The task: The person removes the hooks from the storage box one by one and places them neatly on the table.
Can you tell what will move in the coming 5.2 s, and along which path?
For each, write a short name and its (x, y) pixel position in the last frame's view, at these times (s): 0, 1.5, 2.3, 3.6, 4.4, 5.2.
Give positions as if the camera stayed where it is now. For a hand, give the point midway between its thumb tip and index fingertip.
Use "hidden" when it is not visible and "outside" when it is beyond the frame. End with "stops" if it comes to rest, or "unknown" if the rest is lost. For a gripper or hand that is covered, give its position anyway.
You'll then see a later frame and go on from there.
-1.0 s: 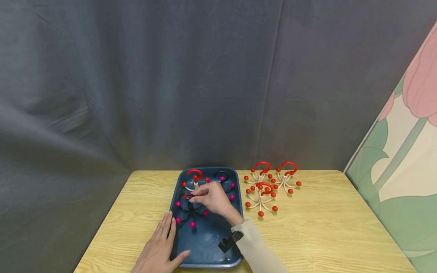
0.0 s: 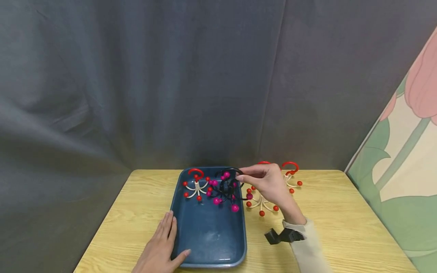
black hook with magenta ball tips: (230, 190) (296, 198) (292, 197) stops
right hand: (243, 176) (313, 186) (306, 185) (304, 186) (268, 171) (236, 169)

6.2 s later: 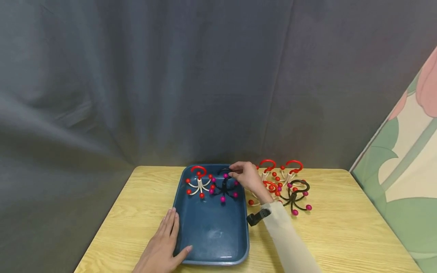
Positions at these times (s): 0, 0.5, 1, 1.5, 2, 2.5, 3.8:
black hook with magenta ball tips: (224, 186) (224, 185) (224, 185) (225, 182) (227, 179) (243, 186) (273, 214)
right hand: (234, 172) (233, 171) (233, 171) (234, 168) (238, 165) (254, 172) (287, 202)

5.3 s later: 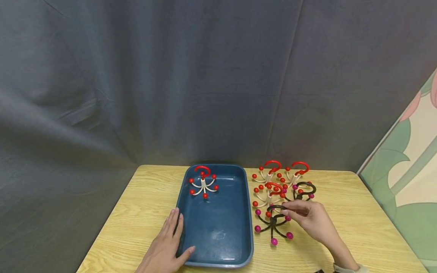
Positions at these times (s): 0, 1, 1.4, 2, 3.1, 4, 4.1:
cream hook with red top and red ball tips: (203, 183) (203, 183) (203, 183) (203, 183) (203, 183) (204, 175) (205, 174)
right hand: (287, 210) (253, 186) (226, 176) (215, 165) (210, 171) (211, 163) (213, 161)

